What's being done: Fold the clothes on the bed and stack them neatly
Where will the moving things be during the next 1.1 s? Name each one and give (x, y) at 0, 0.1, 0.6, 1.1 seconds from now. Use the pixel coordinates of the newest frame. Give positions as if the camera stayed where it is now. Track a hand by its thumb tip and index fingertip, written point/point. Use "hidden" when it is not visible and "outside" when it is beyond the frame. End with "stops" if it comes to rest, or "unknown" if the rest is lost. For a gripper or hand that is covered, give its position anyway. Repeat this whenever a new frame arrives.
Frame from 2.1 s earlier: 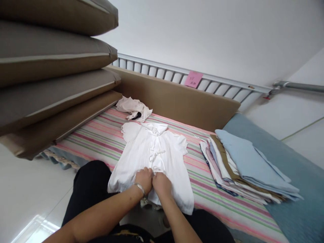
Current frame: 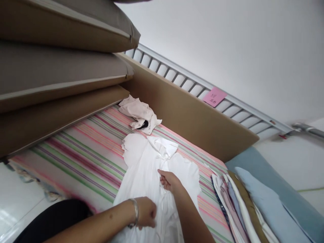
right hand: (159, 170)/(162, 176) (161, 169)/(163, 174) (159, 168)/(162, 175) (162, 182)/(165, 184)

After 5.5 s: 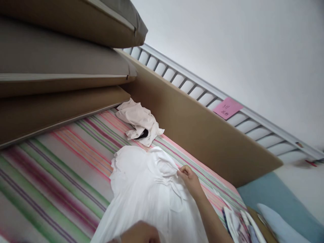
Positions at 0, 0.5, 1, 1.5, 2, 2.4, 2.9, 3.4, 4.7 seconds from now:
white short-sleeved blouse: (151, 201) (153, 209) (156, 220) (157, 215) (156, 202) (159, 204) (155, 204) (158, 203) (155, 214)
right hand: (178, 171)/(181, 174) (183, 188)/(179, 184) (184, 188)/(180, 185) (184, 175)/(182, 175) (180, 160)/(181, 155) (183, 167)/(183, 164) (182, 170)/(181, 172) (191, 171)/(190, 173) (170, 174)/(174, 167)

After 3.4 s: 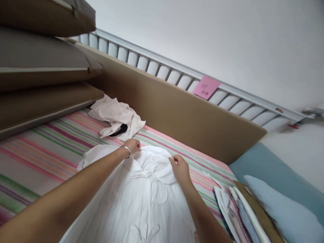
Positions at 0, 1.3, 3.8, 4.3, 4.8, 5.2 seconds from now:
white short-sleeved blouse: (139, 199) (139, 212) outside outside (150, 237) (151, 239)
left hand: (140, 150)/(140, 149) (146, 170)/(144, 156) (69, 208)/(64, 216) (92, 171)/(92, 173) (143, 197)/(144, 186) (148, 202)/(151, 191)
right hand: (171, 158)/(171, 161) (152, 166)/(158, 159) outside outside unknown

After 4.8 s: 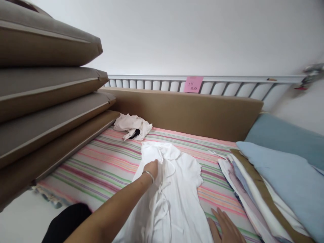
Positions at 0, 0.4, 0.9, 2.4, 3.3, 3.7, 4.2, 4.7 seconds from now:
white short-sleeved blouse: (167, 192) (168, 195) (167, 210) (169, 193) (171, 207) (169, 208) (171, 210) (171, 213)
left hand: (155, 166)/(156, 162) (160, 170)/(162, 165) (114, 236)/(117, 222) (161, 160)/(156, 152) (158, 223)/(158, 202) (148, 211)/(150, 189) (148, 228)/(149, 202) (153, 241)/(152, 221)

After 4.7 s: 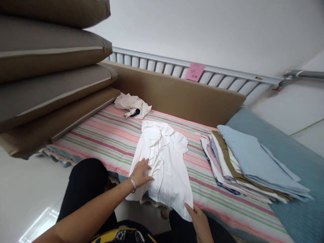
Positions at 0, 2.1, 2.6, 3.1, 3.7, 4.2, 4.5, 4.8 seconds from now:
white short-sleeved blouse: (162, 169) (157, 158) (153, 163) (152, 166) (151, 171) (145, 217) (146, 189) (154, 162)
left hand: (152, 179)/(151, 170) (168, 131)/(167, 133) (161, 134)/(160, 133) (126, 188)/(124, 186) (133, 194)/(135, 195) outside/(126, 240) (119, 197)/(126, 198) (138, 147)/(142, 150)

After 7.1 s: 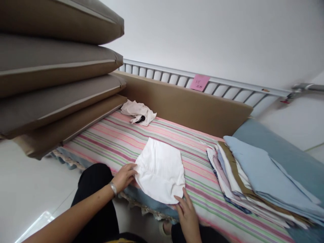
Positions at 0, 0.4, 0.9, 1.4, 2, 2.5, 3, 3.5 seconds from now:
white short-sleeved blouse: (160, 171) (160, 173) (160, 171) (160, 170) (159, 172) (157, 173) (156, 171) (154, 172)
left hand: (133, 176)/(138, 174) (132, 177)/(135, 176) (143, 159)/(141, 161) (141, 159)/(140, 164) (145, 151)/(143, 154) (147, 150)/(145, 150) (138, 167)/(141, 160) (139, 164)/(141, 160)
right hand: (178, 203)/(174, 196) (176, 203)/(172, 201) (187, 182)/(187, 179) (182, 169)/(182, 171) (179, 171)/(181, 167) (169, 175)/(173, 167) (170, 163)/(171, 158) (150, 146)/(147, 147)

